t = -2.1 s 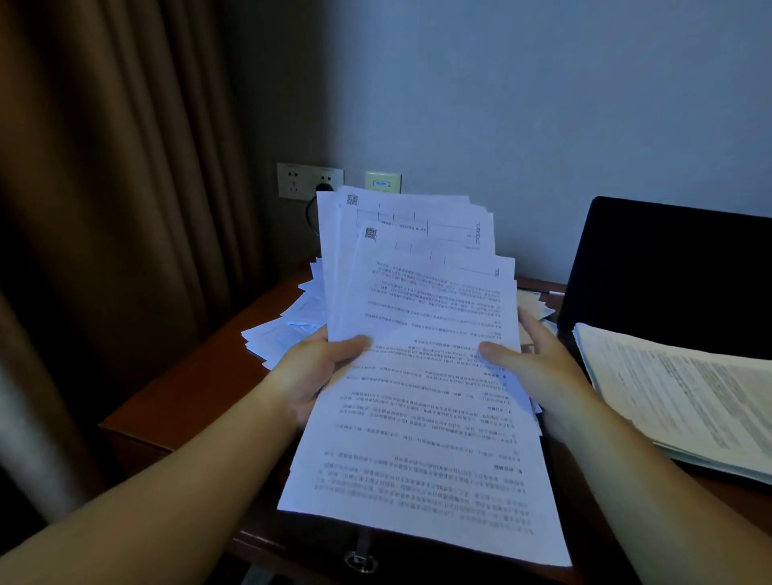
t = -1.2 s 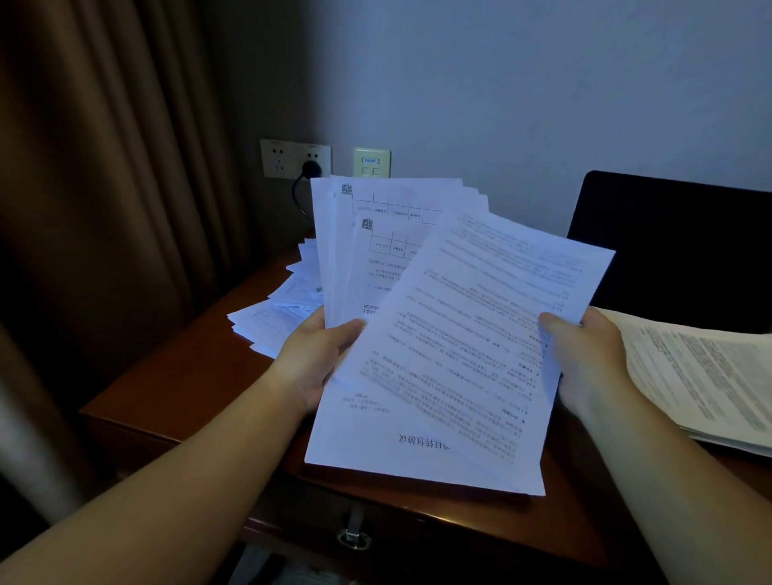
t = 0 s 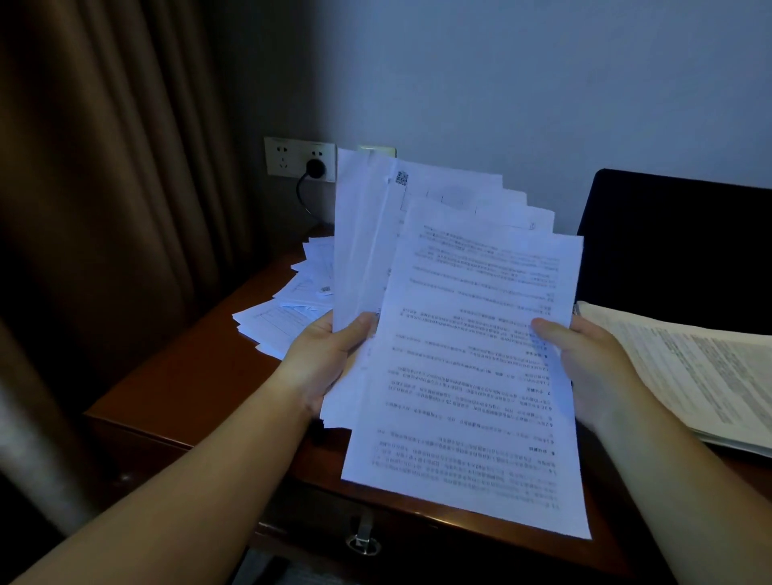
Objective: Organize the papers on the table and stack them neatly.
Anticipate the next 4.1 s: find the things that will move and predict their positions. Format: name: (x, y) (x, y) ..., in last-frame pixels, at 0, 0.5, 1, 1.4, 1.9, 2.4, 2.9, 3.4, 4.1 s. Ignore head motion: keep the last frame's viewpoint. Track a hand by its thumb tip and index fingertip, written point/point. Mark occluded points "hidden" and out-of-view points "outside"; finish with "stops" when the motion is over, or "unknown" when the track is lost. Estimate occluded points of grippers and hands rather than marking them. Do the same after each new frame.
sheaf of printed text pages: (458, 338) (475, 314) (465, 328) (473, 324) (450, 335) (495, 298) (464, 288) (466, 287) (463, 277)
left hand: (373, 317)/(380, 309) (355, 308)/(366, 301) (362, 308)/(379, 309) (354, 302)/(377, 305) (376, 332)/(384, 315) (359, 299)/(396, 295) (398, 359)/(403, 312) (356, 315)/(374, 307) (446, 327)/(441, 299)
right hand: (531, 325)/(524, 314) (576, 308)/(577, 292) (544, 311)/(539, 293) (567, 311)/(565, 291) (519, 320)/(517, 296) (544, 317)/(551, 292) (526, 304)/(538, 279) (517, 320)/(523, 297) (485, 322)/(495, 293)

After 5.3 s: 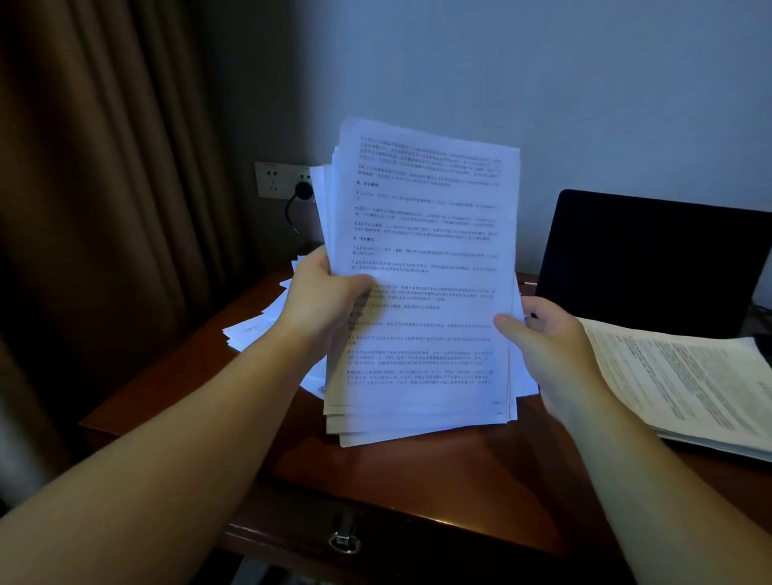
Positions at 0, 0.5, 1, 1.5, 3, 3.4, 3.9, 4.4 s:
sheaf of printed text pages: (422, 280) (464, 289) (481, 276) (493, 267) (755, 355) (722, 368) (723, 365) (710, 383)
left hand: (368, 287)/(369, 255) (400, 281)/(380, 238) (396, 313)/(383, 283) (394, 337)/(395, 323) (577, 343)/(580, 337) (571, 358)/(581, 354) (560, 361)/(563, 368) (567, 359)/(560, 358)
right hand: (497, 315)/(497, 303) (520, 308)/(520, 285) (519, 315)/(520, 293) (512, 324)/(501, 324) (690, 372)/(661, 367) (677, 377)/(651, 376) (663, 376)/(648, 395) (643, 393)/(627, 415)

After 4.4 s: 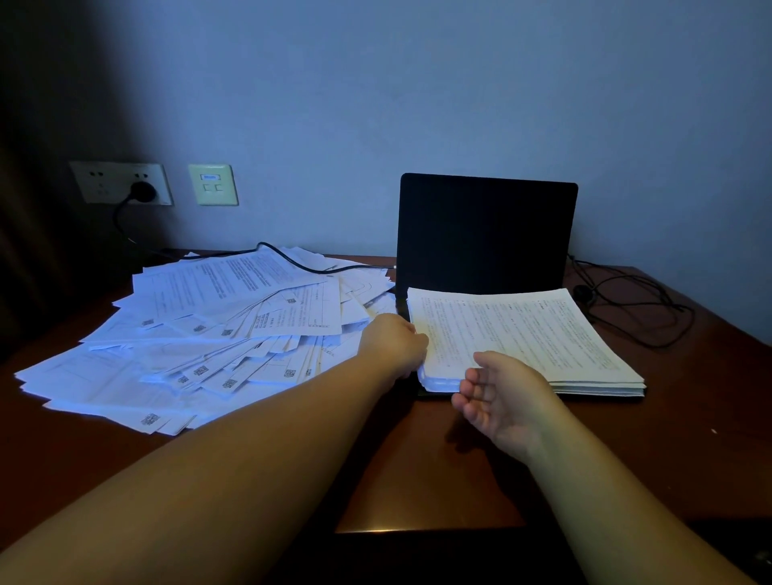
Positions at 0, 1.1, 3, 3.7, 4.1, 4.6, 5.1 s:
sheaf of printed text pages: (513, 338) (452, 301) stops
sheaf of contract pages with title and table: (220, 282) (220, 282) (213, 269) (145, 250) (138, 207) (155, 154) (231, 288)
left hand: (418, 336)/(415, 335) (215, 314)/(186, 262) (111, 264)/(108, 252) (165, 298)/(135, 269) (216, 331)/(150, 265) (142, 284)/(94, 221) (144, 313)/(142, 261)
right hand: (471, 356)/(459, 379) (241, 326)/(243, 253) (172, 330)/(176, 299) (203, 268)/(174, 274) (176, 245)/(150, 234) (125, 192)/(105, 161) (197, 183)/(203, 155)

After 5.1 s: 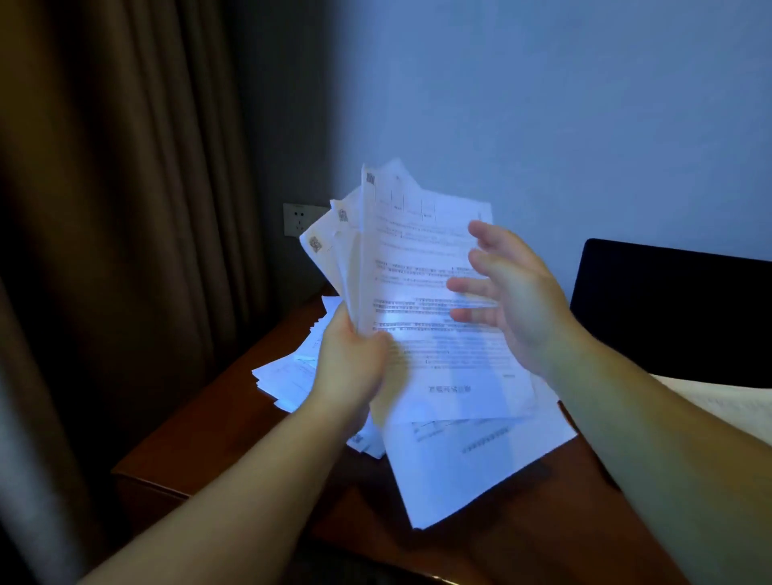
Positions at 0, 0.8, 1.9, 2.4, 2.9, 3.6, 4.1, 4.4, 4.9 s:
sheaf of contract pages with title and table: (434, 332) (446, 361) (451, 387) (449, 385) (433, 397) (437, 399) (441, 401) (447, 402) (456, 379)
left hand: (377, 344)/(389, 301) (391, 364)/(393, 340) (381, 365)/(393, 350) (371, 361)/(373, 342) (366, 350)/(368, 333) (366, 350)/(365, 334) (370, 352)/(368, 332) (370, 353)/(367, 334) (362, 351)/(361, 334)
right hand: (465, 246)/(467, 222) (504, 337)/(533, 307) (533, 360)/(530, 354) (545, 385)/(536, 378) (501, 410)/(497, 393) (508, 404)/(494, 387) (511, 409)/(500, 392) (512, 410)/(502, 396) (531, 393)/(526, 388)

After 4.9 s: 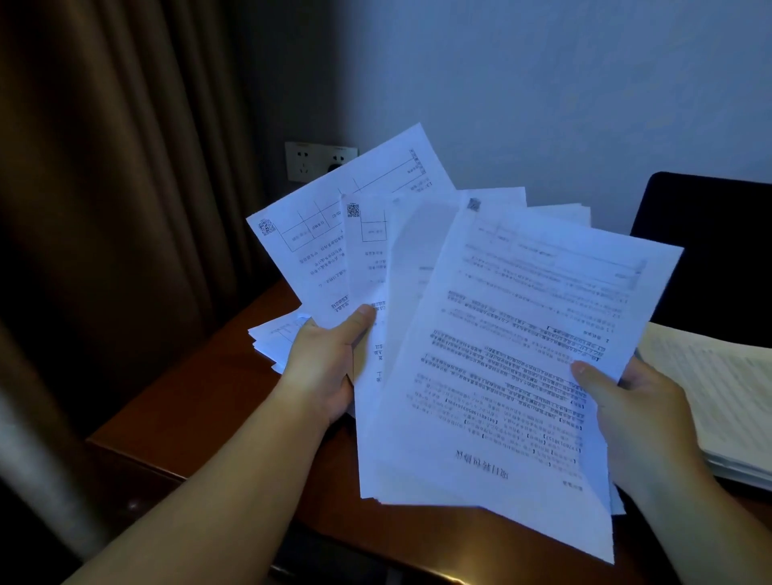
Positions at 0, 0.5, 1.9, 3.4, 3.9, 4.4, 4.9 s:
sheaf of contract pages with title and table: (482, 344) (499, 333) (540, 369) (582, 307) (567, 300) (606, 289) (544, 336)
left hand: (372, 310)/(370, 291) (377, 312)/(375, 296) (424, 358)/(440, 315) (475, 333)/(449, 296) (451, 398)/(448, 380) (480, 378)/(460, 350) (450, 385)/(457, 342)
right hand: (575, 363)/(570, 357) (611, 357)/(613, 339) (642, 356)/(657, 337) (632, 355)/(648, 318) (615, 362)/(610, 353) (624, 342)/(617, 325) (650, 369)/(646, 341)

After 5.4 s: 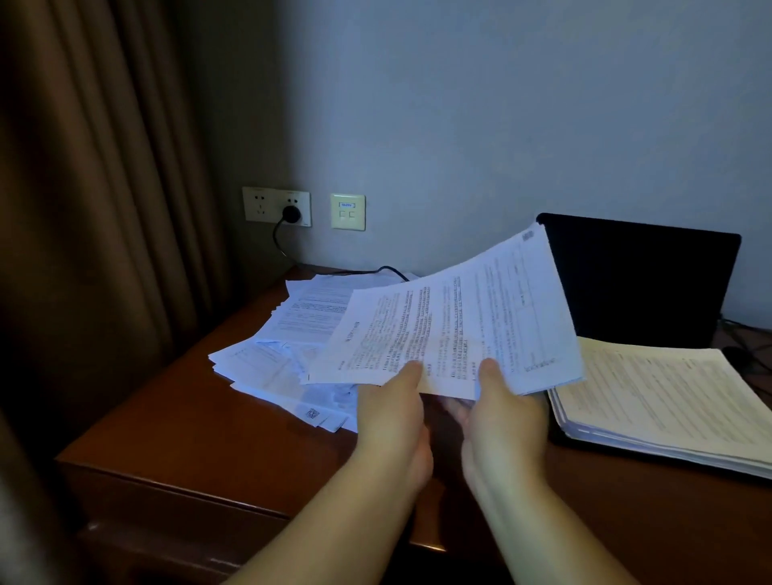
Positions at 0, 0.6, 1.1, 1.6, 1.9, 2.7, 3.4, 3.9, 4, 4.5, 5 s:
sheaf of contract pages with title and table: (458, 328) (418, 348) (436, 340) (472, 312) (509, 310) (702, 350) (652, 374) (652, 384) (653, 383) (654, 391) (654, 391)
left hand: (425, 371)/(412, 341) (354, 336)/(368, 297) (371, 310)/(379, 270) (394, 370)/(389, 344) (423, 349)/(428, 326) (568, 348)/(582, 347) (554, 379)/(564, 380) (550, 381)/(554, 381) (552, 384)/(553, 386) (544, 367)/(535, 358) (420, 327)/(415, 303)
right hand: (481, 362)/(497, 333) (534, 337)/(504, 327) (494, 358)/(481, 338) (500, 381)/(488, 376) (534, 369)/(517, 374) (658, 382)/(634, 374) (658, 364)/(622, 379) (654, 408)/(632, 419) (658, 406)/(634, 419) (613, 379)/(604, 397) (470, 329)/(466, 321)

